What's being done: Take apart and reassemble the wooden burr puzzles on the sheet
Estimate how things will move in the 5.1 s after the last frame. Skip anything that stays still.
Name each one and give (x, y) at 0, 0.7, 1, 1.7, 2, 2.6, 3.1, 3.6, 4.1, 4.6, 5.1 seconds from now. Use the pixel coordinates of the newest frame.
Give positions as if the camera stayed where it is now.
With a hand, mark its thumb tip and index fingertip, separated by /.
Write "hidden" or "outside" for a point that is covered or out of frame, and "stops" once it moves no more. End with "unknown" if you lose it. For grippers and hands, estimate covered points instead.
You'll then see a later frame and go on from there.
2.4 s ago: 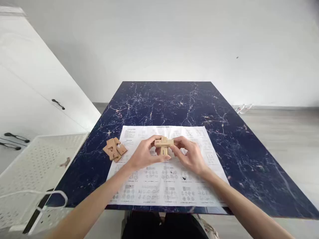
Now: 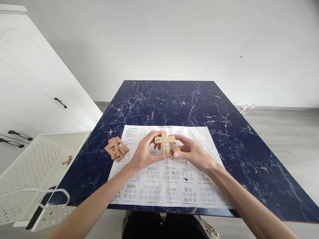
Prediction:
pale wooden burr puzzle: (164, 141) (160, 136) (160, 136) (164, 139) (163, 140) (160, 138) (165, 143) (166, 147) (165, 144) (166, 150) (167, 147)
pale notched wooden bar: (175, 149) (174, 140) (175, 141) (170, 147) (169, 146) (170, 141) (172, 143) (170, 146) (166, 143) (168, 151) (168, 147)
left hand: (172, 155)/(166, 134) (169, 146)/(161, 131) (169, 146)/(162, 131) (172, 152)/(165, 133) (173, 152)/(165, 134) (171, 150)/(162, 132) (174, 155)/(166, 136) (176, 160)/(171, 139) (173, 158)/(169, 136) (173, 165)/(172, 140) (173, 163)/(171, 136)
right hand: (173, 154)/(168, 140) (175, 138)/(173, 138) (175, 138)/(173, 138) (173, 149)/(164, 142) (174, 142)/(170, 135) (173, 142)/(169, 140) (176, 146)/(170, 140) (174, 149)/(166, 144) (175, 146)/(172, 141) (172, 148)/(181, 163) (173, 145)/(178, 158)

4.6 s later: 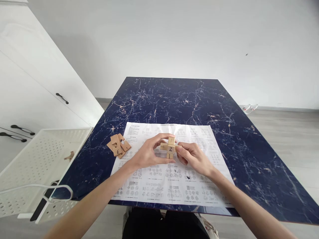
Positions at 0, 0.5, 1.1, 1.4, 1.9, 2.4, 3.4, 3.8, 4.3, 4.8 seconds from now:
pale wooden burr puzzle: (170, 147) (171, 145) (224, 128) (221, 132) stops
brown flat piece with closed slot: (112, 146) (112, 146) (112, 147) (112, 148) (115, 148) (134, 157) (165, 151) (163, 149) (156, 151) (152, 131)
brown flat notched piece marked 3: (116, 145) (116, 145) (116, 146) (115, 146) (117, 146) (136, 153) (168, 147) (177, 133) (176, 133) (168, 134)
brown flat notched piece: (125, 144) (125, 144) (125, 144) (124, 145) (126, 145) (144, 153) (175, 154) (173, 150) stops
left hand: (176, 163)/(176, 138) (176, 161)/(175, 134) (136, 149)/(131, 135) (129, 153)/(113, 133) (129, 151)/(118, 134) (147, 160)/(140, 138) (177, 167)/(172, 130) (170, 160)/(166, 141) (166, 158)/(152, 151) (153, 133)/(160, 133)
right hand: (175, 146)/(183, 162) (176, 143)/(181, 157) (226, 132)/(230, 141) (223, 137)/(227, 144) (223, 143)/(227, 142) (186, 156)/(185, 156) (171, 135)/(173, 143) (183, 128)/(186, 136) (182, 129)/(185, 137) (178, 133)/(174, 134)

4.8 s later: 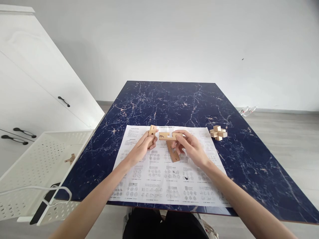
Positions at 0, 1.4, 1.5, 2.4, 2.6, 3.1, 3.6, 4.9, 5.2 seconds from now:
brown flat piece with closed slot: (152, 133) (157, 133) (157, 134) (169, 136) (166, 136) (159, 135) (159, 141) (161, 149) (161, 149)
brown flat notched piece marked 3: (167, 136) (168, 141) (167, 141) (162, 137) (162, 135) (154, 133) (156, 138) (166, 148) (166, 149)
brown flat notched piece: (173, 152) hidden hidden hidden hidden (171, 148) (178, 131) (170, 156) (171, 155)
left hand: (153, 135)/(160, 135) (155, 133)/(165, 128) (157, 134)/(167, 130) (167, 144)/(172, 140) (163, 139)/(167, 139) (154, 131)/(160, 137) (155, 134)/(158, 136) (165, 142)/(166, 148) (164, 142)/(167, 146)
right hand: (177, 135)/(173, 136) (170, 141)/(169, 146) (169, 142)/(169, 148) (168, 143)/(166, 149) (164, 146)/(163, 153) (168, 150)/(175, 147) (178, 135)/(178, 142) (170, 151)/(166, 149) (170, 153)/(165, 150)

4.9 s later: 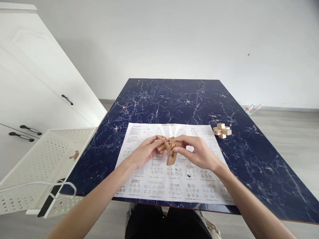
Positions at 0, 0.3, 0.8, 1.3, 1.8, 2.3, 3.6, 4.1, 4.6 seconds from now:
brown flat piece with closed slot: (163, 146) (163, 146) (164, 151) (164, 154) (165, 152) (165, 151) (171, 156) (176, 155) (200, 122)
brown flat notched piece marked 3: (168, 145) (168, 146) (171, 158) (171, 158) (171, 156) (171, 155) (178, 159) (180, 155) (202, 124)
brown flat notched piece: (172, 153) (173, 152) (171, 143) (170, 146) (174, 146) (172, 145) (174, 151) (179, 153) (204, 123)
left hand: (167, 139)/(168, 145) (166, 139)/(169, 144) (175, 153)/(178, 147) (179, 171)/(176, 143) (179, 168)/(174, 146) (179, 167)/(176, 139) (167, 157)/(169, 154) (170, 157)/(168, 153) (166, 146)/(167, 142)
right hand: (172, 148)/(168, 146) (172, 150)/(167, 147) (171, 148)/(168, 145) (169, 148)/(167, 147) (173, 147)/(173, 150) (174, 146)/(172, 148) (176, 145)/(180, 151) (180, 145)/(185, 152) (207, 118)/(207, 122)

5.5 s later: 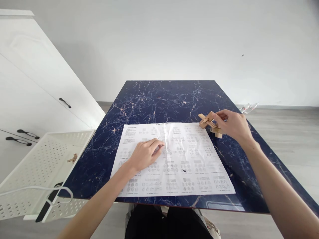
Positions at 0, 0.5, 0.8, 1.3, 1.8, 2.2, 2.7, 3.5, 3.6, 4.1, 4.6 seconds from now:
brown flat piece with closed slot: (206, 121) (204, 120) (202, 114) stops
brown flat notched piece: (207, 119) (203, 119) (203, 114) stops
left hand: (162, 147)/(164, 147) (162, 147)/(163, 148) (157, 142)/(157, 141) (141, 129)/(137, 134) stops
right hand: (212, 114)/(213, 119) (211, 112)/(211, 115) (194, 131)/(191, 133) (182, 135)/(183, 142) (182, 135)/(183, 142) (183, 135)/(184, 142) (182, 135)/(184, 142) (183, 135)/(183, 142) (183, 135)/(184, 142) (198, 128)/(197, 135) (215, 121)/(216, 119)

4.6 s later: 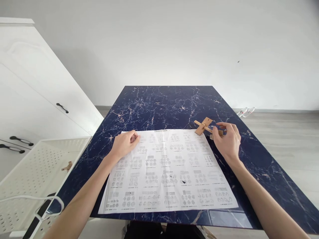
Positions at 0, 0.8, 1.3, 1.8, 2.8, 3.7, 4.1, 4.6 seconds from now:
pale wooden burr puzzle: (218, 135) (228, 134) (193, 151) (177, 149) (174, 151) (173, 156) (185, 155) (183, 148)
left hand: (139, 137)/(135, 141) (139, 137)/(135, 142) (169, 153)/(164, 154) (173, 151)/(169, 152) (180, 163)/(176, 142) (179, 170)/(173, 163) (180, 185)/(174, 176) (168, 146)/(163, 133)
right hand: (215, 128)/(216, 126) (235, 122)/(230, 129) (200, 136)/(187, 141) (188, 146)/(183, 144) (178, 155)/(179, 154) (177, 163)/(177, 151) (181, 171)/(178, 147) (179, 158)/(175, 139)

